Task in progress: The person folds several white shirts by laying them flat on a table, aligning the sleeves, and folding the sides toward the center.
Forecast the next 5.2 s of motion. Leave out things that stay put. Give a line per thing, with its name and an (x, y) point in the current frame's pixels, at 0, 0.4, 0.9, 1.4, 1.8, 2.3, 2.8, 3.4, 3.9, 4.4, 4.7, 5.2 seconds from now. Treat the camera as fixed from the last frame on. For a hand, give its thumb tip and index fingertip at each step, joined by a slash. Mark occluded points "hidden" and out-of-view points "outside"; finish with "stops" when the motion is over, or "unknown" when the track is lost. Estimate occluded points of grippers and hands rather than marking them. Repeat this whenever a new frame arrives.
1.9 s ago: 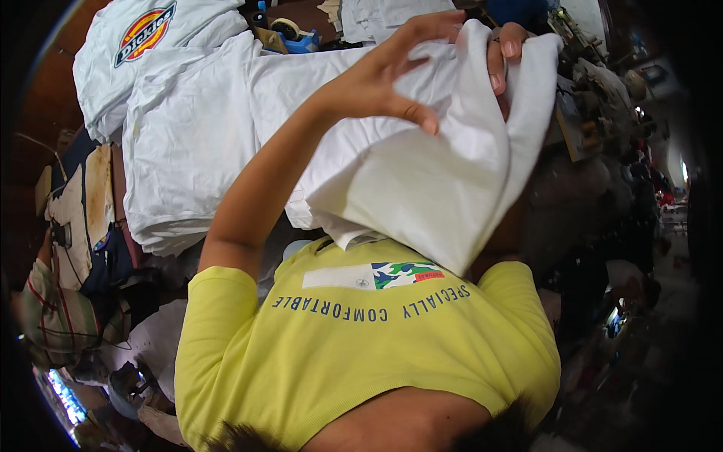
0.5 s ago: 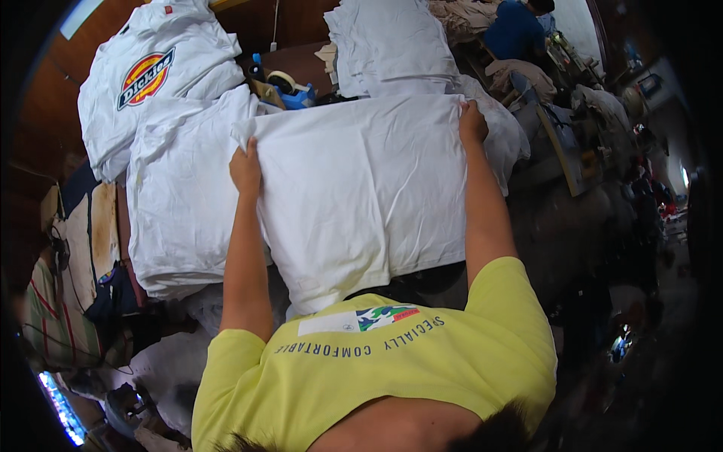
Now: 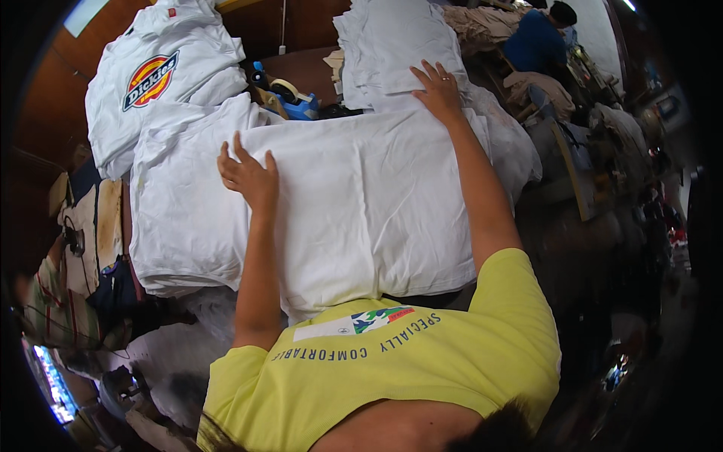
plain white T-shirt: (395, 47) (395, 46) (419, 115) (400, 229) (381, 249) (447, 338) (346, 330) (344, 230) (347, 211) (364, 209) (371, 204) (371, 204)
left hand: (268, 154)/(240, 137) (317, 161)/(311, 147) (313, 142)/(335, 140) (368, 178)/(371, 162) (359, 174)/(397, 145) (366, 221)/(377, 205) (154, 242)/(151, 221) (252, 161)/(244, 156) (259, 131)/(249, 138) (286, 121)/(283, 116) (316, 152)/(303, 132) (311, 154)/(300, 134)
right hand: (415, 90)/(414, 71) (436, 47)/(436, 43) (430, 174)/(408, 153) (438, 189)/(455, 170) (425, 202)/(426, 187) (648, 368)/(662, 355) (660, 366)/(663, 367) (462, 118)/(472, 115) (485, 111)/(493, 113) (482, 105)/(494, 93) (423, 96)/(429, 75) (418, 97)/(428, 78)

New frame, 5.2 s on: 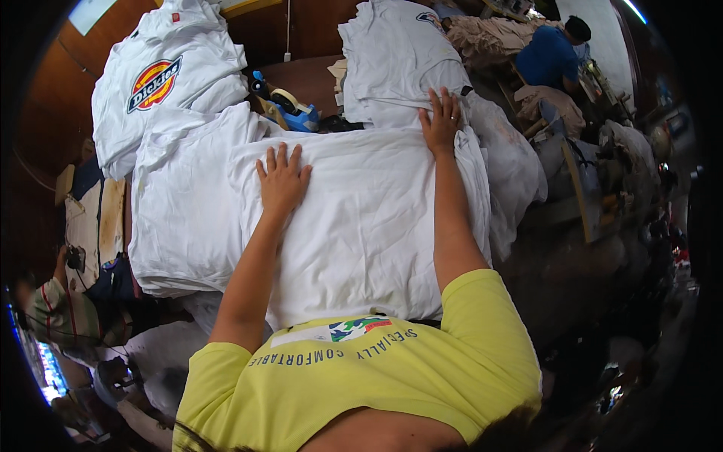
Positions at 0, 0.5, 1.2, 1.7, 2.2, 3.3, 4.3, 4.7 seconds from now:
white Dickies logo T-shirt: (401, 56) (403, 47) (384, 216) (381, 216) (376, 208) (170, 279) (286, 222) (162, 294)
left hand: (307, 167)/(296, 146) (310, 164)/(300, 142) (292, 210)/(283, 175) (175, 281)/(169, 249) (253, 293)/(250, 266) (220, 246)/(157, 226) (327, 283)/(310, 254) (277, 250)/(180, 250)
right hand: (420, 110)/(431, 91) (437, 62)/(442, 58) (401, 305)/(399, 292) (418, 296)/(420, 290) (343, 136)/(341, 118) (119, 148)/(135, 117) (331, 174)/(340, 157) (61, 208)/(58, 189)

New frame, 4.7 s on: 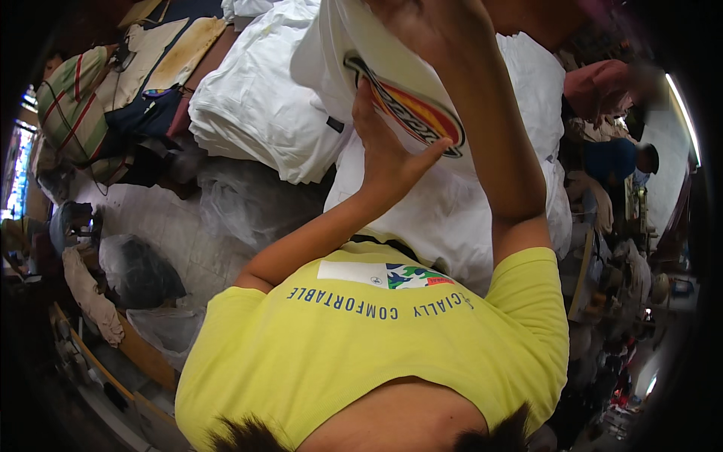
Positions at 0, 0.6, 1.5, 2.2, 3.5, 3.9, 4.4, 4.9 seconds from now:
white Dickies logo T-shirt: (390, 90) (313, 56) (156, 61) (308, 78) stops
plain white T-shirt: (533, 90) (533, 90) (533, 90) (524, 85) (465, 125) (427, 162) (473, 257) (546, 196)
left hand: (443, 145)/(360, 84) (254, 138)/(248, 125) unknown

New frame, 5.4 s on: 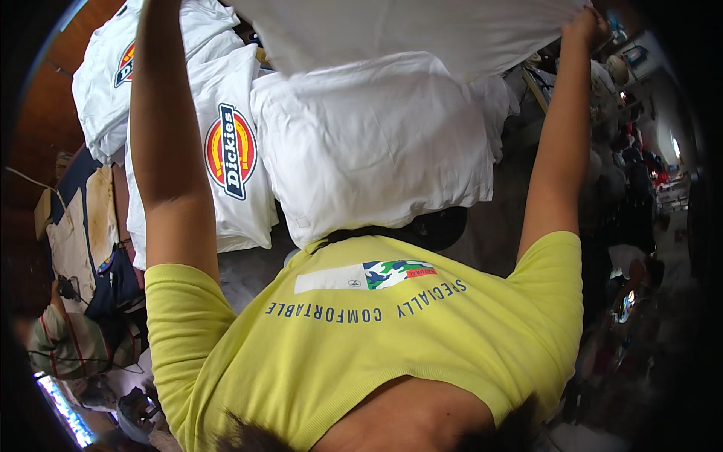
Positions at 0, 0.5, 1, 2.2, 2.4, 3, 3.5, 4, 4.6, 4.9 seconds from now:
plain white T-shirt: (407, 28) (343, 81) (343, 71) (315, 204) stops
white T-shirt with red tag: hidden hidden hidden outside (445, 48) (428, 111) (358, 62) (240, 92) (264, 147) (265, 146)
right hand: outside (584, 6)/(589, 7) (618, 21)/(623, 23) (407, 47)/(399, 35) (461, 137)/(431, 121) (435, 137)/(429, 112) outside (415, 5)/outside (375, 95)/(375, 96) (379, 67)/(382, 69)

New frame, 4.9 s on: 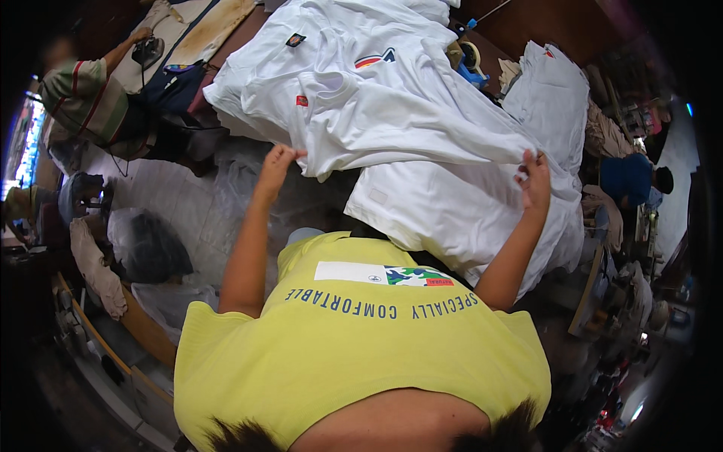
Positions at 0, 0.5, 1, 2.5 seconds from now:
white T-shirt with red tag: (401, 113) (382, 99) (275, 66) (355, 54)
left hand: (296, 149)/(298, 148) (234, 111)/(239, 109) (67, 128)/(49, 110) (318, 154)/(317, 136)
right hand: (528, 148)/(527, 151) (549, 72)/(550, 67) outside (544, 105)/(545, 109)

